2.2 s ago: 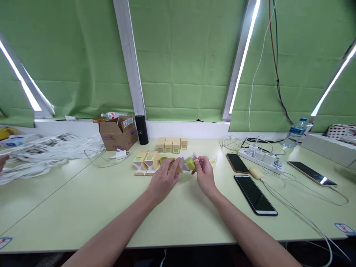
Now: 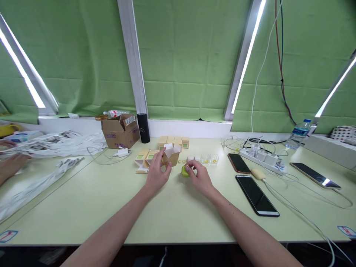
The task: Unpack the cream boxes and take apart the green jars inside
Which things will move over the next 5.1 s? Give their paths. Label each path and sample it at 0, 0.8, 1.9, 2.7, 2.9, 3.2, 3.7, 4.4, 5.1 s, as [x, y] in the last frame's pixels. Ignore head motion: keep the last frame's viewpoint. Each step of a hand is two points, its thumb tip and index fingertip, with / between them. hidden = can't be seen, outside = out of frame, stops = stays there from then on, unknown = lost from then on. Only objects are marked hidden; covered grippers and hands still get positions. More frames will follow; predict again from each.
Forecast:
cream carton with green label: [172, 157] [173, 159] [171, 160] [170, 160] [175, 163] [181, 166] [184, 163] stops
left hand: [169, 162]/[166, 148] [166, 160]/[168, 153] [165, 160]/[169, 154] [166, 161]/[172, 155] [169, 162]/[175, 156] [173, 162]/[177, 156] [179, 171]/[180, 157] [180, 172]/[179, 158] [177, 169]/[176, 159]
right hand: [187, 167]/[186, 169] [187, 167]/[189, 171] [187, 176]/[184, 167] [185, 175]/[183, 164] [185, 169]/[183, 161] [187, 166]/[183, 162] [189, 162]/[190, 159] stops

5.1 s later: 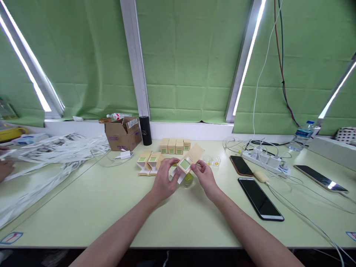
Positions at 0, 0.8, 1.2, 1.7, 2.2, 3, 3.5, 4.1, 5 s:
cream carton with green label: [186, 164] [187, 166] [188, 165] [188, 164] [180, 161] [156, 155] [147, 184] stops
green jar lid: [189, 178] [189, 178] [189, 178] [189, 178] [189, 178] [189, 178] [189, 178] [189, 178] [186, 167]
clear jar body: [189, 183] [189, 183] [189, 183] [189, 183] [189, 183] [189, 183] [189, 183] [189, 183] [187, 173]
left hand: [179, 171]/[179, 161] [184, 174]/[180, 160] [180, 167]/[178, 157] [181, 169]/[179, 169] [170, 165]/[169, 165] [152, 157]/[144, 164] [144, 183]/[133, 193] [140, 179]/[132, 188] [187, 173]/[187, 161]
right hand: [191, 164]/[191, 162] [192, 164]/[190, 161] [191, 166]/[190, 160] [191, 167]/[190, 164] [194, 166]/[196, 158] [198, 163]/[199, 159] [196, 165]/[197, 161] stops

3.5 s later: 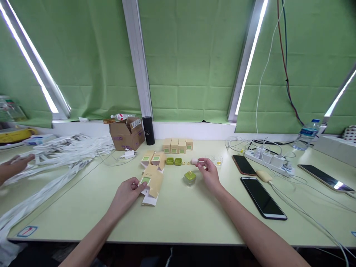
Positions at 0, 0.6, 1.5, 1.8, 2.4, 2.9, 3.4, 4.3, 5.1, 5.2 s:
green jar lid: [190, 177] [190, 177] [188, 166] [189, 166] [188, 168] [186, 167] [178, 162] stops
clear jar body: [190, 182] [190, 182] [189, 172] [191, 172] [191, 172] [191, 170] [195, 168] [201, 159] [220, 166] [219, 166]
left hand: [147, 182]/[137, 191] [144, 178]/[137, 186] [189, 172]/[189, 160] [190, 170]/[189, 158] [187, 164]/[187, 164] [184, 162]/[185, 164] [176, 156]/[175, 159] stops
right hand: [198, 164]/[199, 161] [197, 165]/[197, 162] [198, 164]/[197, 162] [196, 165]/[192, 164] [189, 174]/[190, 165] [188, 177]/[190, 166] [197, 173]/[194, 164] [204, 159]/[205, 157] [228, 170]/[222, 162] [228, 170]/[222, 162]

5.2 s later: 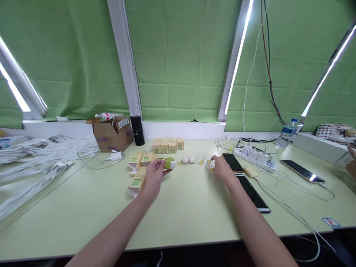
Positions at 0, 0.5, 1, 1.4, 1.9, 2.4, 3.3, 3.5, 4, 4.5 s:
green jar lid: [169, 164] [170, 166] [174, 173] [176, 171] [179, 174] [177, 167] [178, 168] [178, 166] [181, 163] [181, 165]
white inner jar cup: [173, 165] [175, 167] [178, 176] [181, 172] hidden hidden [178, 173] [179, 172] [181, 168] [179, 169]
left hand: [167, 158]/[166, 162] [170, 162]/[168, 165] [175, 170]/[174, 172] [177, 169]/[177, 169] [177, 178]/[188, 165] [183, 174]/[178, 162] [171, 162]/[185, 168] [173, 162]/[184, 168] [178, 174]/[182, 164] [179, 173]/[183, 163]
right hand: [218, 169]/[212, 161] [198, 165]/[193, 158] [180, 180]/[174, 168] [177, 179]/[178, 166] [177, 178]/[177, 170] [188, 164]/[181, 170] [180, 176]/[180, 165] [181, 174]/[181, 165] [183, 171]/[183, 161] [185, 168]/[179, 163]

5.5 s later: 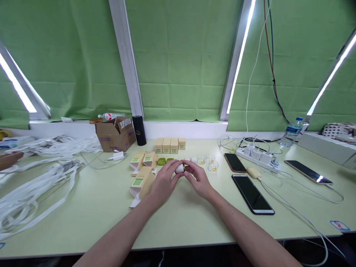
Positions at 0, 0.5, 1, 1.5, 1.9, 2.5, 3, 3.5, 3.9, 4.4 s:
white inner jar cup: [180, 168] [181, 168] [183, 169] [184, 168] [182, 170] [182, 168] [185, 166] [192, 159] [191, 159] [196, 158]
left hand: [181, 172]/[183, 162] [182, 171]/[181, 164] [180, 169]/[181, 163] [180, 168]/[182, 163] [178, 170]/[182, 164] [179, 169]/[182, 163] [182, 171]/[181, 162] [179, 168]/[176, 158] [175, 165]/[172, 156] [175, 165]/[172, 156]
right hand: [184, 172]/[181, 162] [184, 175]/[181, 162] [185, 173]/[181, 164] [184, 173]/[180, 164] [183, 171]/[179, 164] [183, 170]/[180, 163] [186, 169]/[183, 163] [197, 156]/[188, 158] [194, 160]/[190, 155] [193, 163]/[197, 153]

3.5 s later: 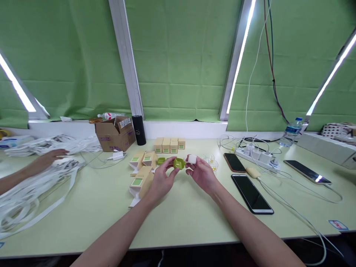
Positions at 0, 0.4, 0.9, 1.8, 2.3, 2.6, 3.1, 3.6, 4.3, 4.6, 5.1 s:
white inner jar cup: [192, 159] [191, 159] [196, 158] [195, 165] [195, 166] [195, 166] hidden hidden hidden hidden hidden
left hand: [178, 168]/[176, 158] [175, 165]/[172, 155] [175, 165]/[172, 156] [175, 165]/[172, 156] [175, 165]/[172, 155] [175, 164]/[172, 155] [175, 165]/[172, 156] [175, 165]/[172, 155] [176, 164]/[174, 160] [176, 165]/[179, 172] [178, 167]/[182, 177]
right hand: [197, 156]/[188, 158] [194, 160]/[190, 155] [193, 163]/[197, 153] [197, 166]/[194, 162] [213, 164]/[192, 192] [208, 164]/[188, 199] [195, 167]/[195, 172] [195, 164]/[196, 171] [182, 176]/[183, 161] stops

